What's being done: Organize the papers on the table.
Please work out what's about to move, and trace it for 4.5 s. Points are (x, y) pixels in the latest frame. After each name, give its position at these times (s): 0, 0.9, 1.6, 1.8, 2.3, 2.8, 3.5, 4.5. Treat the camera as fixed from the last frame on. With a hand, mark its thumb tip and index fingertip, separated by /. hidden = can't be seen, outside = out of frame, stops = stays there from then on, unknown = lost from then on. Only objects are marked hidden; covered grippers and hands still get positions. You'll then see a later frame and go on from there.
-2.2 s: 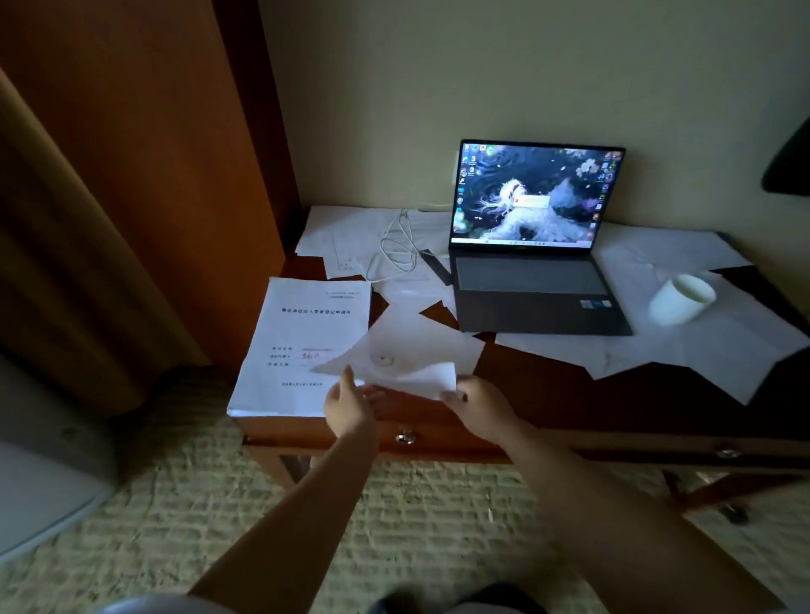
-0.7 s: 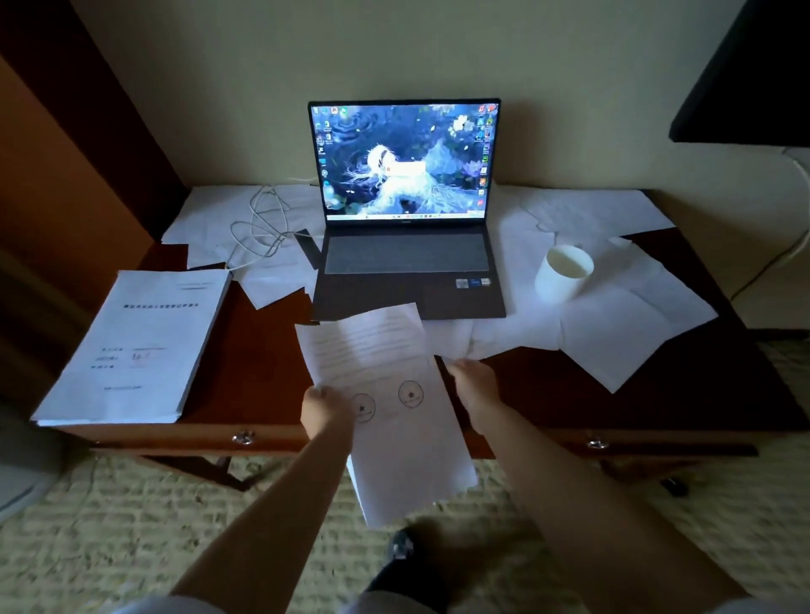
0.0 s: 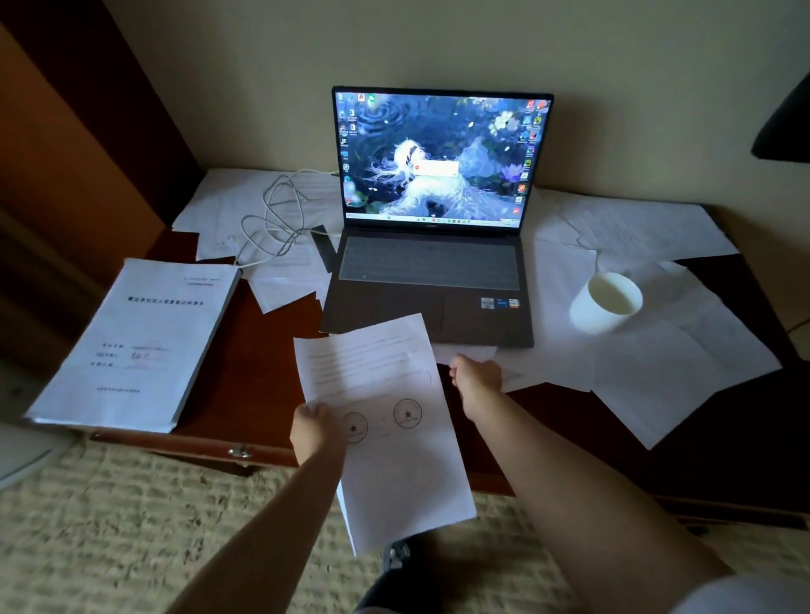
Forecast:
stack of white papers: (383, 428) (378, 519) outside (415, 604) (422, 537) (465, 457) (449, 423) (517, 317)
white paper sheet: (475, 358) (467, 387) (538, 479) (532, 457) (521, 386) (533, 468) hidden hidden
left hand: (315, 411)/(330, 413) (305, 533)/(301, 509) outside outside (345, 598)/(334, 561) (393, 461)/(395, 455) (431, 421)/(421, 419) (499, 343)/(481, 343)
right hand: (456, 361)/(457, 366) (517, 426)/(505, 423) (640, 540)/(629, 534) (590, 585)/(584, 594) (641, 487)/(626, 472) (571, 478)/(554, 470) (542, 442)/(519, 429) (572, 370)/(569, 345)

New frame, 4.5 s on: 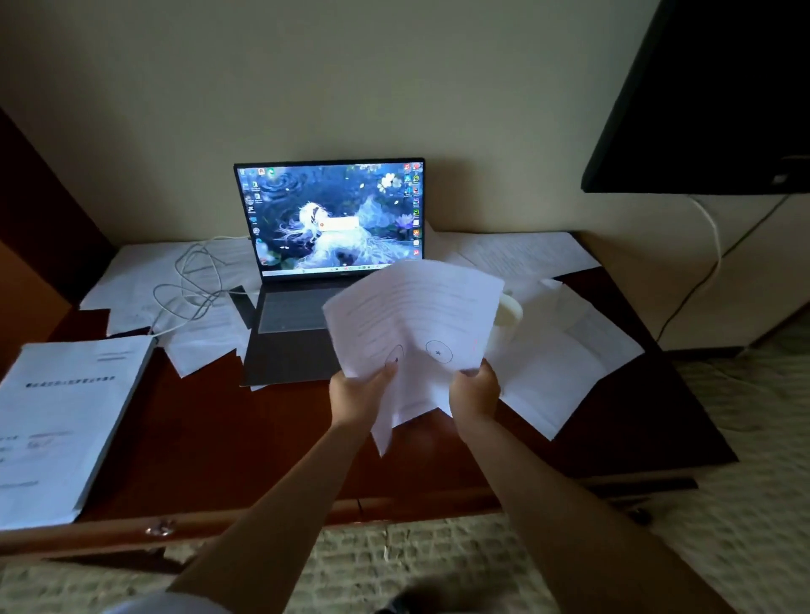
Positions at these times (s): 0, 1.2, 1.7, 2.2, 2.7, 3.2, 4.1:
stack of white papers: (413, 339) (578, 393) (588, 381) (636, 408) (655, 417) (680, 429) (637, 412)
sheet with dense printed text: (605, 339) (598, 331) (615, 319) (645, 338) (700, 324) (656, 376) (628, 413)
left hand: (397, 364)/(382, 367) (532, 395)/(536, 385) (546, 393)/(551, 385) (603, 423)/(598, 411) (648, 445)/(621, 432) (664, 410)/(646, 408) (626, 436)/(596, 419)
right hand: (468, 379)/(464, 358) (613, 343)/(623, 340) (660, 322)/(657, 329) (703, 354)/(699, 354) (766, 358)/(756, 360) (732, 408)/(711, 407) (682, 382)/(672, 378)

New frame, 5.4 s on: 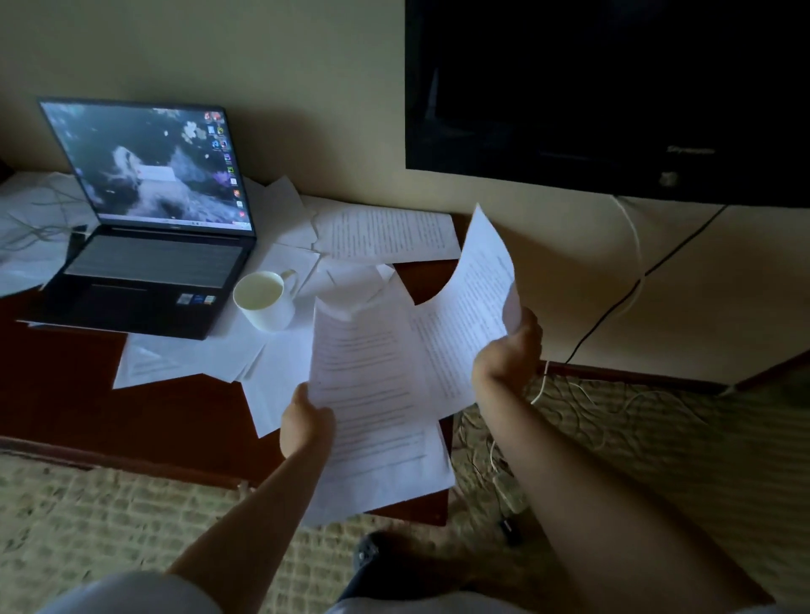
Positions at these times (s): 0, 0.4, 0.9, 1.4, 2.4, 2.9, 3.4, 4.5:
stack of white papers: (373, 411) (359, 453) (385, 462) (386, 447) (356, 350) (353, 353) (250, 338) (281, 325)
printed sheet with bold heading: (466, 317) (478, 450) (389, 475) (384, 455) hidden hidden hidden hidden
white mug: (265, 300) (265, 300) (265, 300) (265, 300) (265, 300) (265, 300) hidden (368, 305)
left hand: (315, 417)/(319, 392) (303, 436)/(314, 413) (320, 431)/(329, 448) (332, 433)/(329, 414) (318, 346)/(291, 338) (316, 371)/(307, 375) (226, 373)/(220, 377) (242, 344)/(241, 335)
right hand: (518, 334)/(525, 307) (497, 344)/(480, 326) (429, 392)/(420, 377) (434, 377)/(431, 366) (421, 309)/(440, 279) (418, 352)/(414, 337) (319, 343)/(304, 324) (376, 315)/(386, 318)

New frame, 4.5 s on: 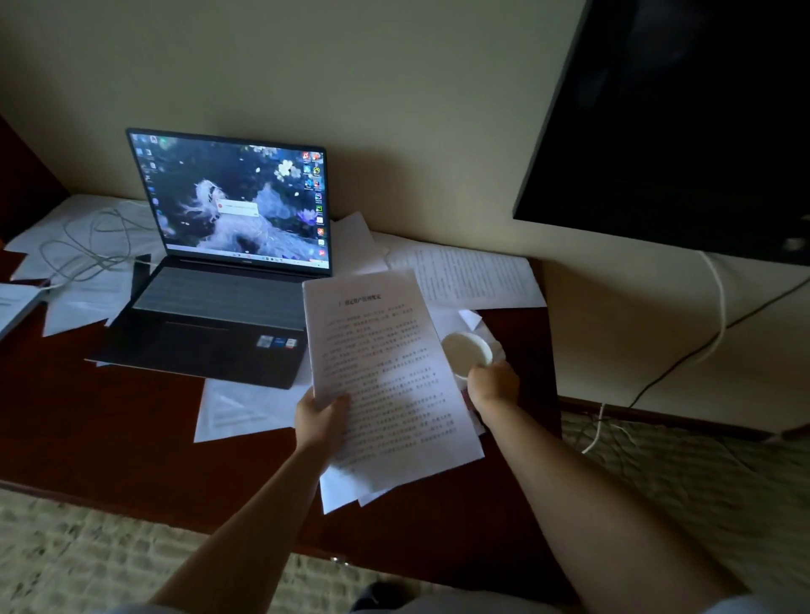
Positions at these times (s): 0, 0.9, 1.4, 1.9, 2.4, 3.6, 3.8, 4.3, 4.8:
stack of white papers: (383, 380) (341, 436) (314, 427) (309, 540) (268, 455) (285, 456) stops
white mug: (467, 358) (499, 372) stops
sparsely printed cover sheet: hidden (417, 380) (396, 351) (348, 430) (364, 449) (380, 461) stops
left hand: (342, 399)/(343, 390) (296, 463)/(297, 450) (263, 442)/(254, 398) (277, 470)/(270, 439) (300, 476)/(308, 487) (306, 487)/(322, 494) (309, 494)/(321, 496) (312, 486)/(319, 492) (304, 486)/(319, 497)
right hand: (480, 371)/(483, 372) (440, 427)/(466, 407) (433, 382)/(434, 387) (323, 508)/(322, 510) (313, 508)/(328, 497) (313, 509)/(331, 503) (315, 507)/(330, 501) (313, 514)/(333, 505) (306, 512)/(328, 495)

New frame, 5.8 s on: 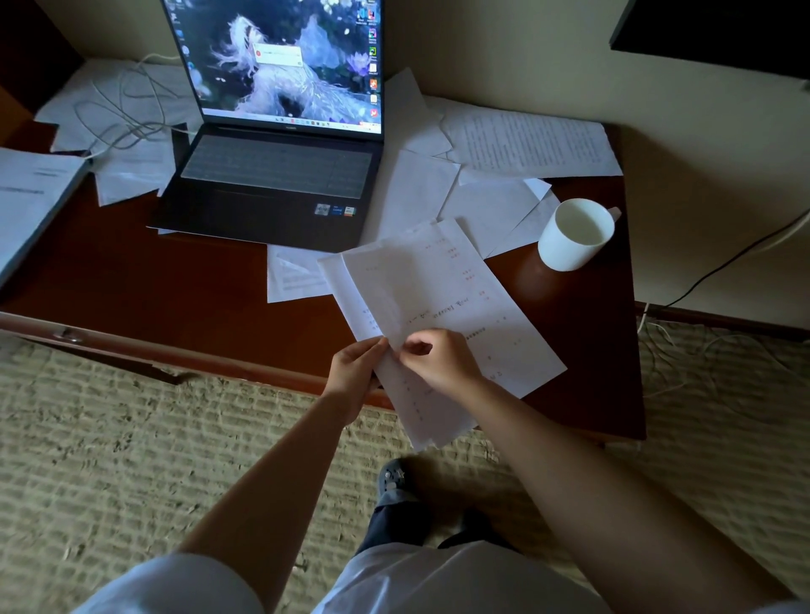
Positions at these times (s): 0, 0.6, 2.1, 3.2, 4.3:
stack of white papers: (358, 314) (358, 314) (403, 335) (352, 365) (376, 374)
sparsely printed cover sheet: (449, 323) (450, 323) (444, 217) (419, 266) (379, 255)
left hand: (386, 343)/(395, 343) (391, 340)/(397, 346) (330, 337)/(322, 314) (340, 277)/(346, 266) (320, 314)/(308, 282)
right hand: (397, 350)/(404, 356) (394, 351)/(403, 356) (467, 290)/(445, 249) (505, 265)/(497, 261) (320, 279)/(328, 292)

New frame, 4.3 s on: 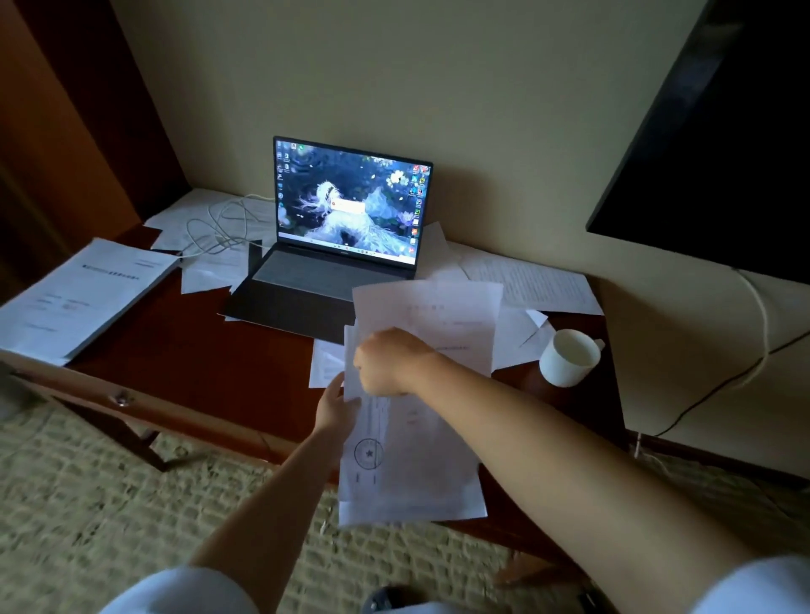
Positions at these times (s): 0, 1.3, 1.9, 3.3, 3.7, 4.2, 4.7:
stack of white papers: (399, 462) (411, 462) (436, 340) (444, 358) (400, 341) (376, 326) (386, 307)
sparsely printed cover sheet: (424, 354) (425, 400) (436, 340) hidden hidden hidden hidden
blank white paper sheet: (436, 305) (436, 305) hidden hidden (445, 307) (442, 316) (469, 301)
left hand: (358, 400)/(349, 373) (361, 399)/(373, 407) (384, 354)/(386, 331) (437, 384)/(431, 390) (369, 367)/(371, 366) (341, 337)/(340, 334) (356, 326)/(350, 317)
right hand: (377, 368)/(382, 379) (451, 398)/(484, 390) (490, 354)/(487, 340) (501, 383)/(494, 367) (472, 340)/(464, 353) (432, 320)/(436, 327) (490, 280)/(492, 286)

